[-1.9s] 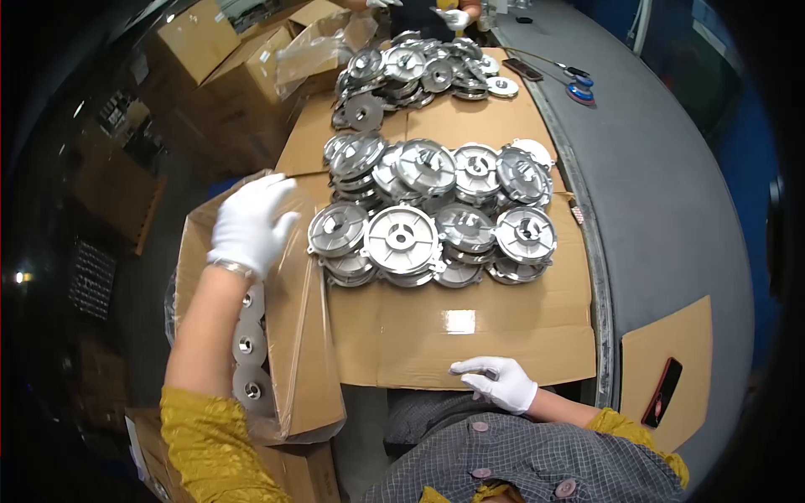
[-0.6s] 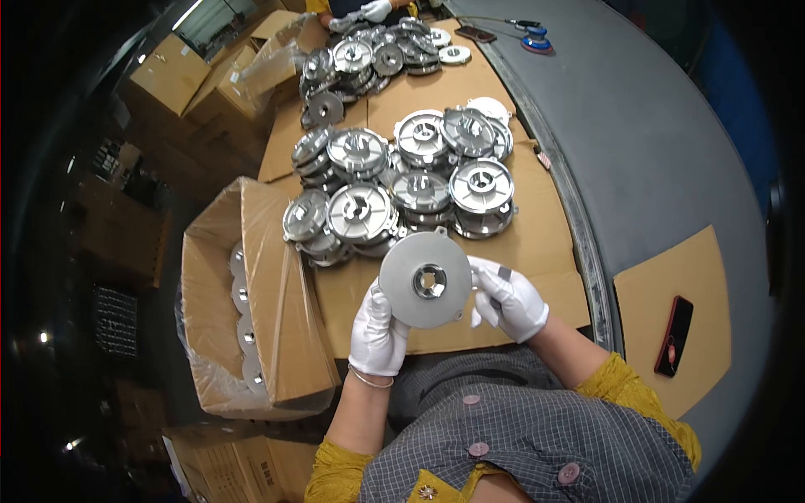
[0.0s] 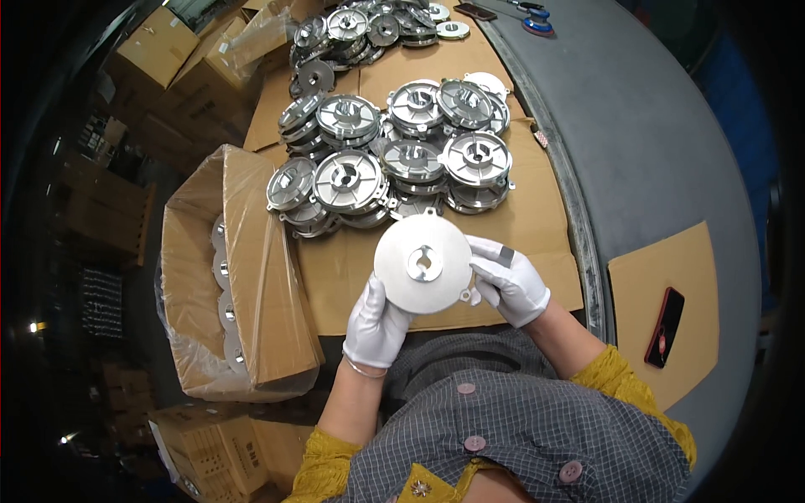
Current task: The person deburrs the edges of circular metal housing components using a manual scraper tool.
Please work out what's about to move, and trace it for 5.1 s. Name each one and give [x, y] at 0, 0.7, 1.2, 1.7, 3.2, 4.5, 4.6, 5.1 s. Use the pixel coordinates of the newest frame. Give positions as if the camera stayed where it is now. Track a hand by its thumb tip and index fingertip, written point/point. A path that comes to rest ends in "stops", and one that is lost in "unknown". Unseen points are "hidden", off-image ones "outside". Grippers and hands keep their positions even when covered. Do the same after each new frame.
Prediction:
round metal housing cover: [423, 263] [398, 319] [397, 323] [398, 324] [380, 326] [404, 338] stops
small gray scraper: [506, 257] [450, 291] [415, 297] [431, 305] [441, 268] [453, 294] [448, 298] [421, 316]
left hand: [369, 279]/[399, 255] [392, 322]/[389, 311] [400, 325]/[393, 321] [400, 324]/[393, 321] [406, 346]/[406, 327] [362, 322]/[383, 310] [368, 323]/[380, 310] [385, 322]/[380, 307]
right hand: [470, 266]/[456, 245] [458, 304]/[451, 285] [424, 303]/[418, 297] [439, 312]/[434, 306] [448, 276]/[438, 264] [444, 311]/[441, 286] [448, 316]/[436, 288] [439, 323]/[424, 316]

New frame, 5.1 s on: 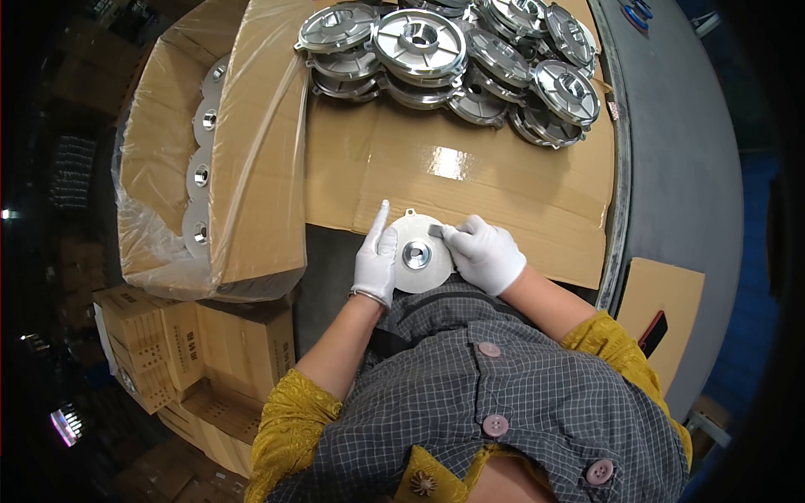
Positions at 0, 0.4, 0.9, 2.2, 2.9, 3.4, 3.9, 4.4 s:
round metal housing cover: [416, 253] [416, 252] [417, 252] [413, 225] [429, 222] [441, 253] [160, 97] [221, 65]
small gray scraper: [436, 231] [432, 224] [448, 236] [500, 224] [517, 205] [519, 214] [522, 199] [522, 205]
left hand: [390, 225]/[386, 205] [391, 223]/[387, 205] [391, 225]/[386, 204] [412, 243]/[399, 213] [360, 210]/[414, 204] [387, 224]/[413, 223] [100, 129]/[130, 91] [194, 68]/[202, 63]
right hand: [455, 247]/[441, 232] [453, 241]/[440, 224] [467, 256]/[455, 238] [473, 216]/[461, 201] [483, 204]/[461, 206] [487, 222]/[462, 221] [491, 207]/[458, 187] [495, 207]/[477, 196]

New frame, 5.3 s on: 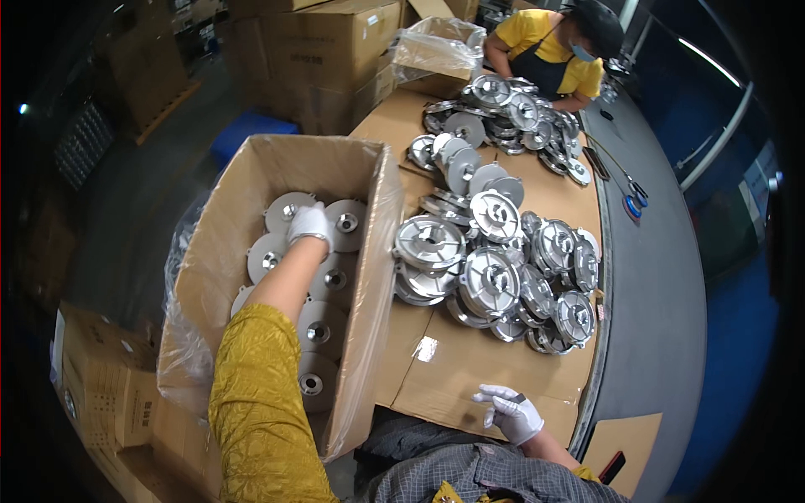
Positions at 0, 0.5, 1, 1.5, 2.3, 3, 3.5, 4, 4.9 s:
round metal housing cover: hidden hidden hidden hidden hidden hidden hidden [473, 256] [472, 404]
thick bunch of metal housing covers: [458, 162] [458, 162] [448, 164] [451, 163] [514, 198] [530, 267] [524, 270] [525, 277] [525, 277]
small bunch of metal housing covers: [497, 186] [497, 186] [494, 189] [489, 189] [559, 223] [563, 288] [574, 300] stops
left hand: [326, 224]/[318, 210] [437, 121]/[418, 92] [459, 168]/[426, 142] [454, 178]/[432, 144] [514, 230]/[505, 185] [497, 307]/[530, 270] [492, 313]/[519, 275] [490, 252]/[462, 228] [428, 385]/[457, 381]
right hand: [497, 399]/[482, 389] [612, 297]/[595, 289] [500, 192]/[493, 163] [497, 206]/[492, 186] [553, 257]/[552, 245] [549, 330]/[554, 303] [563, 340]/[566, 324] [572, 373]/[579, 358] [526, 396]/[497, 396]

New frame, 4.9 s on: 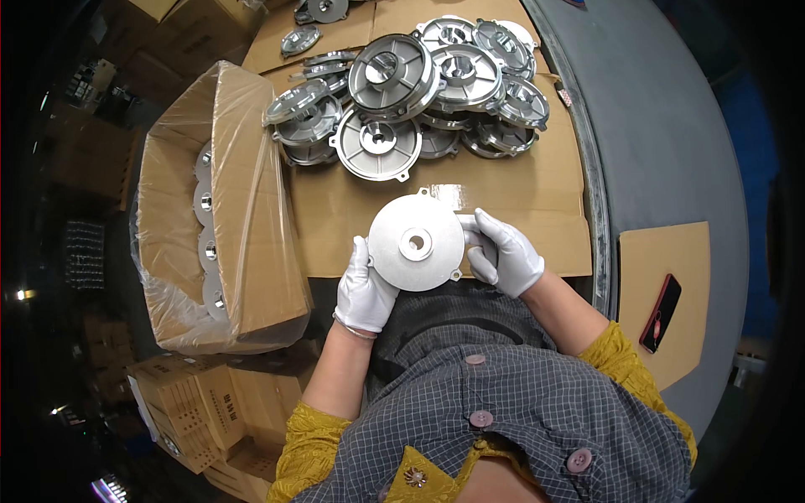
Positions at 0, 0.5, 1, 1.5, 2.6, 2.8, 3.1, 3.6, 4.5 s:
round metal housing cover: [416, 243] [414, 264] [414, 277] [415, 273] [415, 274] [414, 274] [414, 273] [399, 282] [415, 284]
small gray scraper: hidden [485, 244] [445, 264] [429, 246] [435, 251] [438, 256] [433, 261] [475, 222] [466, 262]
left hand: [353, 236]/[394, 223] [386, 266]/[399, 267] [410, 277]/[396, 277] [409, 274]/[399, 275] [410, 273]/[398, 272] [409, 275]/[397, 270] [410, 274]/[399, 270] [407, 308]/[406, 308] [332, 276]/[397, 261]
right hand: [481, 214]/[445, 224] [475, 262]/[470, 229] [458, 278]/[449, 260] [447, 261]/[431, 241] [452, 263]/[434, 244] [458, 269]/[441, 251] [455, 274]/[436, 258] [474, 232]/[475, 213] [454, 279]/[466, 288]

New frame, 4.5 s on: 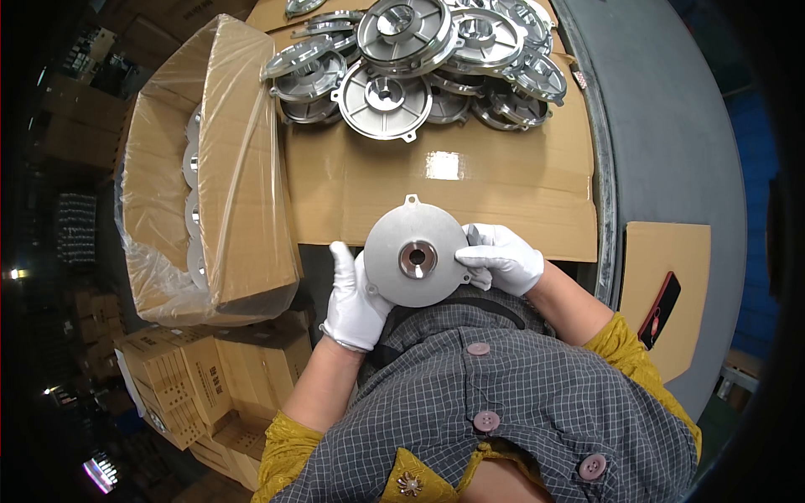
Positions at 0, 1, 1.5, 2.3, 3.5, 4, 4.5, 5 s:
round metal housing cover: [416, 255] [409, 260] [409, 261] [411, 260] [412, 259] [411, 258] [389, 253] [377, 247]
small gray scraper: [473, 235] [438, 233] [415, 224] [422, 228] [416, 227] [418, 225] [443, 202] [472, 206]
left hand: [326, 242]/[397, 229] [404, 248]/[397, 242] [407, 246]/[399, 242] [407, 246]/[397, 242] [410, 245]/[401, 240] [408, 243]/[401, 238] [393, 262]/[372, 254] [366, 248]/[356, 225]
right hand: [459, 253]/[470, 263] [449, 247]/[438, 226] [435, 237]/[423, 218] [442, 241]/[425, 222] [437, 235]/[420, 221] [430, 237]/[422, 220] [449, 208]/[443, 187] [453, 226]/[448, 205]

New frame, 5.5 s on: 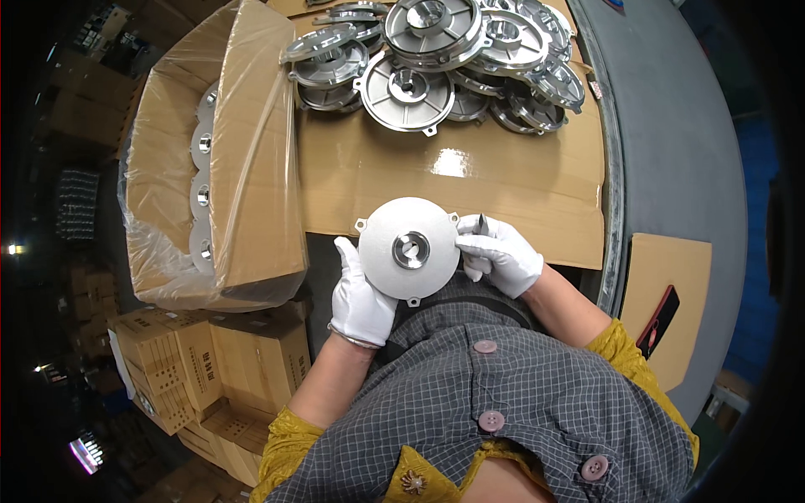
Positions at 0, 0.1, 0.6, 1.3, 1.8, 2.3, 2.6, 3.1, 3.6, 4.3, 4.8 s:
round metal housing cover: [409, 249] [409, 249] [405, 248] [411, 252] [412, 251] [402, 259] [408, 261] [415, 235] [118, 117] [273, 124] [284, 118]
small gray scraper: [482, 225] [482, 224] [460, 225] [434, 224] [444, 235] [479, 202] [494, 217] [485, 208] [490, 221] hidden hidden
left hand: [335, 236]/[388, 219] [336, 237]/[385, 220] [369, 239]/[390, 233] [405, 247]/[394, 245] [405, 244]/[393, 241] [409, 281]/[415, 269] [415, 293]/[429, 285] [394, 274]/[406, 263] [93, 156]/[87, 136] [254, 125]/[258, 118] [267, 122]/[263, 123]
right hand: [459, 238]/[443, 235] [462, 239]/[441, 233] [461, 237]/[466, 213] [437, 235]/[445, 229] [445, 240]/[454, 235] [469, 214]/[479, 200] [461, 223]/[444, 213] [447, 220]/[431, 201] [459, 223]/[450, 208] [474, 236]/[459, 223] [471, 230]/[460, 222]

